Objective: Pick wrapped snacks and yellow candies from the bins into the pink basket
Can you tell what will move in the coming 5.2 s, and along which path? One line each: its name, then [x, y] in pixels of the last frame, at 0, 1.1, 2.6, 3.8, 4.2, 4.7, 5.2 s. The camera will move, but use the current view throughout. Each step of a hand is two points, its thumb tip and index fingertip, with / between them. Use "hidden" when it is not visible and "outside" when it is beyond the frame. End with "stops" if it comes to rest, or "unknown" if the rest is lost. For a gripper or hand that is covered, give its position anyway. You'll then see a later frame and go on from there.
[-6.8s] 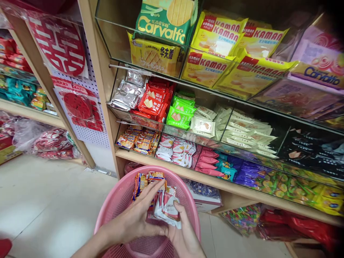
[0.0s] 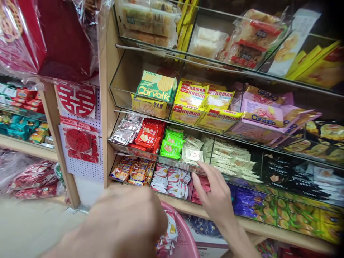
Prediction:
left hand: [145, 205]/[154, 231] [172, 148]/[173, 141] [171, 149]/[174, 140] [171, 152]/[180, 133] [171, 154]/[182, 133] [171, 153]/[183, 131] [171, 154]/[185, 129]
right hand: [196, 178]/[198, 162] [187, 153]/[191, 141] [204, 165]/[205, 154] [201, 170]/[202, 158] [178, 171]/[173, 160] [175, 173]/[169, 161] [174, 173]/[169, 161]

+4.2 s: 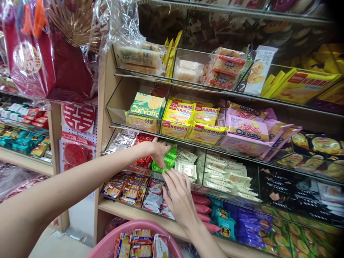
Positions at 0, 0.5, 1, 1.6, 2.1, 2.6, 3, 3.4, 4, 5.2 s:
bunch of green snack packets: [168, 158] [168, 158] [168, 158] [168, 158] [168, 158] [168, 158] [168, 158] [167, 157] [160, 158] [133, 252]
left hand: [162, 169]/[174, 147] [161, 168]/[175, 145] [162, 168]/[177, 144] [163, 169]/[176, 145] [165, 171]/[175, 146] [167, 169]/[176, 144] [166, 170]/[175, 145] [165, 169]/[174, 143] [161, 171]/[153, 150] [136, 255]/[123, 228]
right hand: [167, 187]/[162, 175] [164, 189]/[159, 176] [164, 189]/[160, 176] [164, 190]/[159, 177] [164, 191]/[159, 179] [164, 192]/[159, 179] [163, 192]/[159, 179] [163, 192]/[159, 179] [156, 191]/[159, 179] [152, 251]/[152, 238]

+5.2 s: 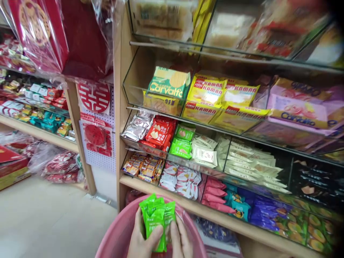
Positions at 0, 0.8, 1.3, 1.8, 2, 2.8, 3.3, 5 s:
bunch of green snack packets: [157, 221] outside outside outside outside outside outside outside
left hand: [161, 224]/[145, 200] outside/[149, 238] outside/[151, 251] outside/[160, 252] outside/[162, 253] outside outside/[142, 254] [114, 245]/[112, 220]
right hand: [174, 222]/[171, 211] outside outside outside [177, 257]/[160, 257] [147, 256]/outside [138, 252]/[128, 257] [127, 247]/[124, 247]

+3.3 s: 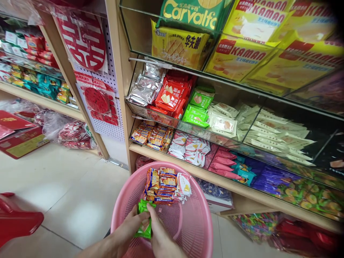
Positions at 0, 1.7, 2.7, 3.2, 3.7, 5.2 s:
bunch of green snack packets: [145, 219] [133, 211] [136, 213] [135, 213] [138, 214] hidden
left hand: [153, 211]/[154, 204] [129, 198]/[125, 180] [134, 208]/[144, 188] [136, 212]/[144, 190] [130, 214]/[144, 189] unknown
right hand: [150, 203]/[142, 205] [141, 200]/[138, 199] [143, 205]/[142, 201] [138, 203]/[144, 196] [150, 205]/[146, 202] [211, 103]/[206, 96]

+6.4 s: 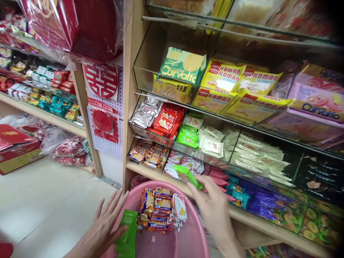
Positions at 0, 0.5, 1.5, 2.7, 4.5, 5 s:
bunch of green snack packets: [127, 234] [123, 245] [124, 244] [120, 250] [130, 247] [130, 248]
single green snack packet: [189, 176] [136, 221] [130, 224] [134, 246] hidden hidden
left hand: [124, 220]/[127, 197] [119, 224]/[121, 199] [119, 225]/[132, 203] [125, 256]/[145, 220] [133, 216]/[136, 209] [140, 215]/[138, 212]
right hand: [192, 185]/[191, 178] [137, 223]/[138, 227] [130, 223]/[132, 233] [138, 238]/[139, 238] unknown

